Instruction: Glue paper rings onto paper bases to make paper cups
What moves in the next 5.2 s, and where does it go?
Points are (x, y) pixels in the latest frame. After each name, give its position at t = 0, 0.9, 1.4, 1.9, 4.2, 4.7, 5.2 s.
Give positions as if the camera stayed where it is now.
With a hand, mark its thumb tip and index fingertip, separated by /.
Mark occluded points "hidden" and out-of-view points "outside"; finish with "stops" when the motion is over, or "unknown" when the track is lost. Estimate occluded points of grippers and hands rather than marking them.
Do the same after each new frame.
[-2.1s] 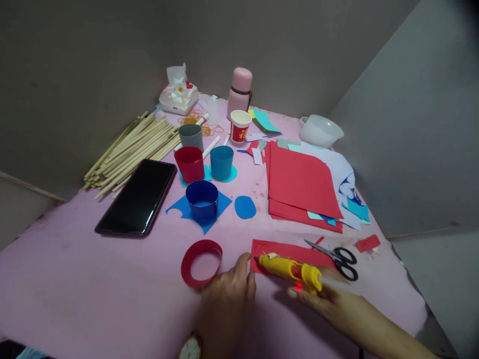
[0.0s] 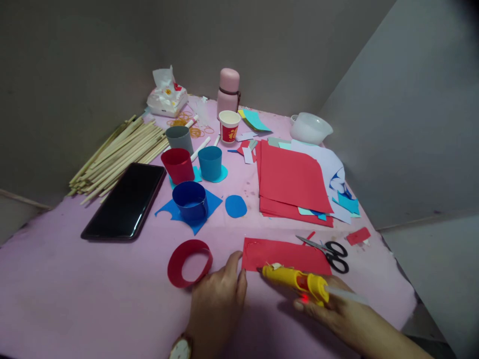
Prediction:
yellow hot glue gun: (301, 281) (303, 281) (307, 274) (305, 265) (373, 265) (364, 267) (364, 267)
red paper ring: (190, 263) (190, 263) (190, 263) (190, 263) (190, 263) (193, 269) (259, 266)
right hand: (290, 303)/(272, 278) (293, 302)/(277, 278) (297, 294)/(279, 269) (297, 280)/(281, 257) (376, 277)/(370, 269) (375, 279)/(373, 258) (265, 280)/(276, 246)

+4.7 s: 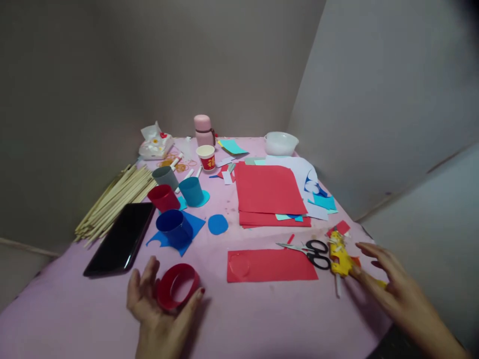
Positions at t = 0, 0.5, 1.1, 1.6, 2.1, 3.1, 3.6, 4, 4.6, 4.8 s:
red paper ring: (178, 287) (239, 276) (246, 270) (244, 270) (243, 268) (247, 269) (249, 272) (253, 250) hidden hidden
left hand: (201, 285)/(135, 268) (240, 282)/(207, 243) (247, 275)/(222, 239) (244, 274)/(219, 236) (245, 272)/(220, 235) (251, 278)/(222, 237) (222, 271)/(197, 231) (265, 296)/(260, 245) (266, 283)/(272, 238) (264, 282)/(272, 238)
right hand: (354, 270)/(350, 250) (250, 290)/(252, 255) (253, 284)/(255, 255) (250, 285)/(252, 254) (250, 283)/(252, 252) (249, 286)/(252, 253) (243, 294)/(255, 248) (291, 284)/(282, 237) (307, 254)/(298, 229) (311, 252)/(299, 229)

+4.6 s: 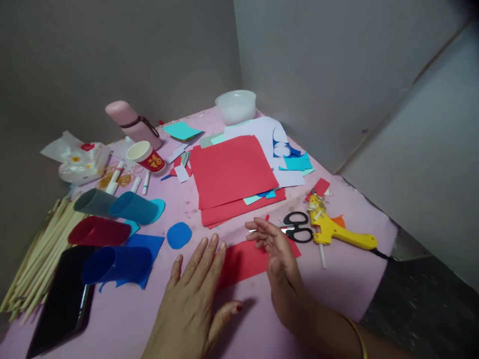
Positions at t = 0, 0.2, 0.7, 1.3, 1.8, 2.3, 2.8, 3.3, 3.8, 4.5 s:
red paper ring: hidden hidden hidden (213, 276) (204, 285) (204, 285) (196, 295) (205, 290) (192, 300) (206, 280)
left hand: (236, 299)/(227, 250) (235, 298)/(226, 250) (233, 298)/(231, 252) (224, 307)/(216, 261) (197, 321)/(155, 284) (163, 312)/(142, 288) (152, 326)/(129, 300) (154, 328)/(132, 302) (149, 320)/(152, 285) (158, 330)/(163, 297)
right hand: (266, 262)/(257, 225) (269, 261)/(257, 226) (265, 254)/(250, 229) (260, 251)/(244, 232) (252, 252)/(239, 239) (200, 334)/(199, 243) (170, 303)/(162, 259) (177, 297)/(172, 255) (157, 325)/(156, 260) (273, 268)/(266, 246)

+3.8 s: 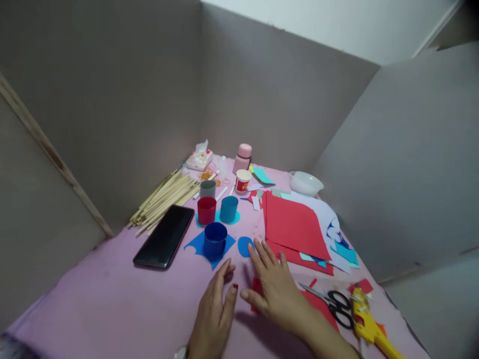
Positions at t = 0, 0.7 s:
red paper ring: (256, 295) (272, 288)
left hand: (232, 285)/(229, 263) (242, 296)/(234, 277)
right hand: (239, 292)/(247, 247) (324, 319)/(318, 297)

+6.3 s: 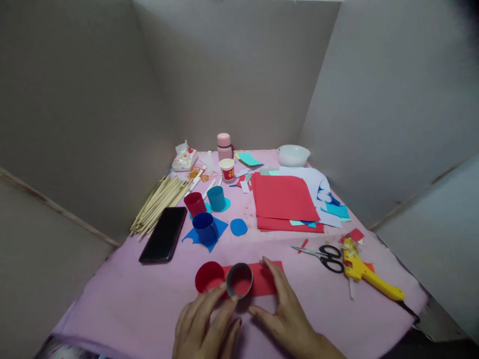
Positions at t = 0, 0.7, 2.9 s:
yellow hot glue gun: (358, 269) (358, 269) (405, 262)
red paper ring: (210, 279) (207, 281) (250, 250)
red paper strip: (257, 279) (257, 279) (292, 262)
grey paper ring: (239, 281) (236, 281) (275, 252)
left hand: (226, 314)/(233, 293) (208, 302)/(201, 285) (274, 278)/(283, 254)
right hand: (257, 306)/(264, 262) (282, 270)/(278, 251) (387, 267)/(381, 258)

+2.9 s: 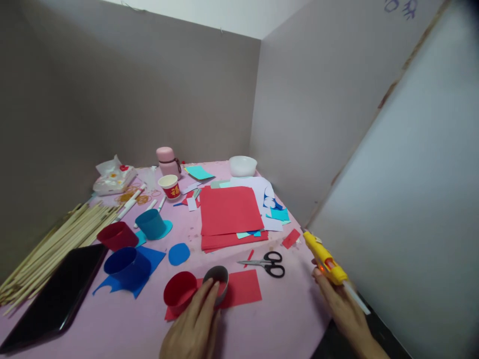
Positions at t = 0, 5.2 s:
yellow hot glue gun: (327, 261) (301, 249)
grey paper ring: (216, 282) (282, 296)
left hand: (211, 318)/(218, 286) (154, 330)/(153, 317)
right hand: (315, 270)/(313, 261) (280, 271)/(271, 269)

